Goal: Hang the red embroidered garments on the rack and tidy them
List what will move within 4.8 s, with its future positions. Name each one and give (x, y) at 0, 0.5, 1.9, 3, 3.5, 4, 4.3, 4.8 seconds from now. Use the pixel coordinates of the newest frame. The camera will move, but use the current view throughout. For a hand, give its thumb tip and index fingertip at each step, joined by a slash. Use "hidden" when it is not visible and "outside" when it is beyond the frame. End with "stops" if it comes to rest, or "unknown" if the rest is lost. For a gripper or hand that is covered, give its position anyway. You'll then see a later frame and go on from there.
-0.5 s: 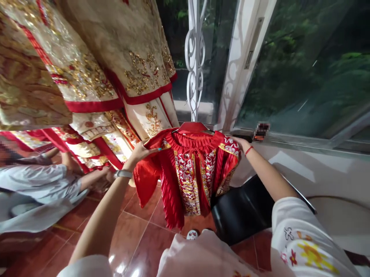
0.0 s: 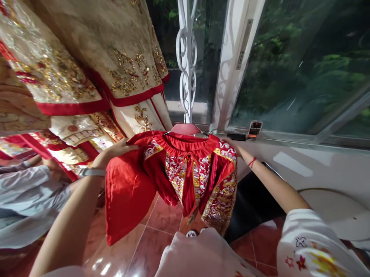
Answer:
red embroidered jacket: (169, 151) (199, 127) (172, 160) (185, 162) (182, 163) (181, 161) (183, 163) (185, 162)

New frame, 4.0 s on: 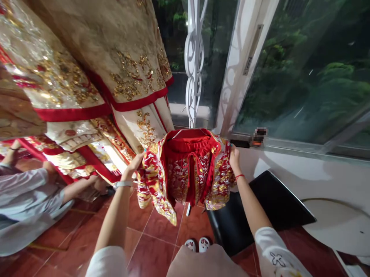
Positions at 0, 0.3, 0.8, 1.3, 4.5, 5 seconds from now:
left hand: (147, 150)/(151, 157) (151, 158)/(147, 149) (154, 156)/(154, 149) (162, 147)/(161, 141) (195, 228)/(196, 219) (194, 225)/(193, 218)
right hand: (232, 145)/(228, 144) (230, 152)/(232, 141) (220, 153)/(218, 143) (230, 127)/(228, 122) unknown

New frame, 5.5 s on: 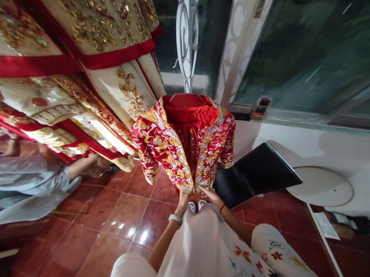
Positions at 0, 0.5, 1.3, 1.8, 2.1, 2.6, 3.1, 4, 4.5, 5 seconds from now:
red embroidered jacket: (185, 146) (184, 145) (185, 145) (185, 146) (185, 145) (185, 144) (185, 143) (185, 143) (185, 138) (186, 138)
left hand: (193, 188)/(193, 185) (193, 187)/(193, 184) (193, 188)/(194, 185) (194, 190)/(195, 188) (194, 189)/(193, 187) (192, 176)/(188, 165) (194, 169)/(191, 158) (135, 113)/(134, 126) (142, 130)/(136, 124) (189, 155)/(188, 154)

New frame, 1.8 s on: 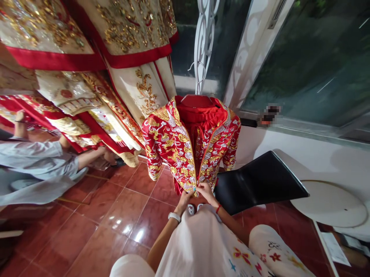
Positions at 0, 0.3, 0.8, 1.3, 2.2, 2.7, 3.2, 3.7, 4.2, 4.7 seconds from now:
red embroidered jacket: (190, 146) (190, 145) (190, 144) (190, 143) (191, 142) (192, 137) (192, 138) (190, 137) stops
left hand: (195, 191)/(196, 190) (195, 190)/(195, 188) (194, 177)/(191, 166) (197, 169)/(195, 159) (148, 110)/(145, 122) (153, 126)/(147, 120) (193, 156)/(193, 155) (197, 153)/(197, 156) (155, 123)/(151, 118) (150, 122)/(148, 119)
right hand: (196, 189)/(199, 192) (197, 176)/(199, 179) (196, 177)/(200, 181) (197, 164)/(202, 169) (228, 104)/(228, 114) (224, 139)/(227, 137) (193, 150)/(197, 157) (200, 112)/(201, 123) (231, 107)/(230, 112) (227, 124)/(235, 113)

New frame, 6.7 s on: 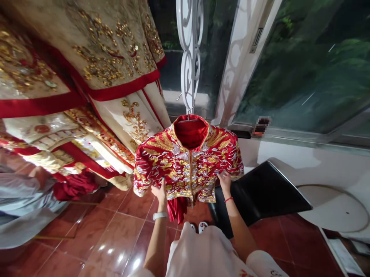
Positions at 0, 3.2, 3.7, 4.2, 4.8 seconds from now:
red embroidered jacket: (188, 162) (300, 198) (289, 190) (296, 208) (296, 208)
red pleated embroidered skirt: (177, 209) (227, 182) (206, 180) (203, 171) (198, 182)
left hand: (164, 180)/(159, 179) (197, 170)/(191, 164) (197, 205)/(197, 207) (189, 152)/(187, 149) (191, 175)/(186, 170)
right hand: (218, 174)/(222, 174) (325, 174)/(314, 176) (272, 184)/(270, 183) (196, 163)/(192, 161) (193, 173)/(192, 176)

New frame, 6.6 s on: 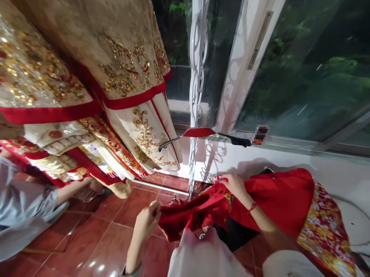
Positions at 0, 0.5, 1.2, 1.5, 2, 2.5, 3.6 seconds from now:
red pleated embroidered skirt: (197, 209) (207, 205) (200, 201) (195, 190) (191, 180) (197, 188) (201, 194)
red and black hanger: (199, 132) (199, 132) (199, 132) (198, 135) (209, 138) (204, 140) (209, 148)
left hand: (158, 216)/(158, 217) (186, 218)/(187, 209) (152, 203)/(163, 190) (156, 190)/(158, 171) (154, 158)/(152, 145) (164, 147)/(168, 141) (171, 158)/(168, 145)
right hand: (221, 183)/(219, 182) (217, 176)/(212, 176) (227, 156)/(240, 137) (213, 144)/(215, 132) (223, 142)/(224, 134) (230, 159)/(232, 146) (227, 160)/(226, 139)

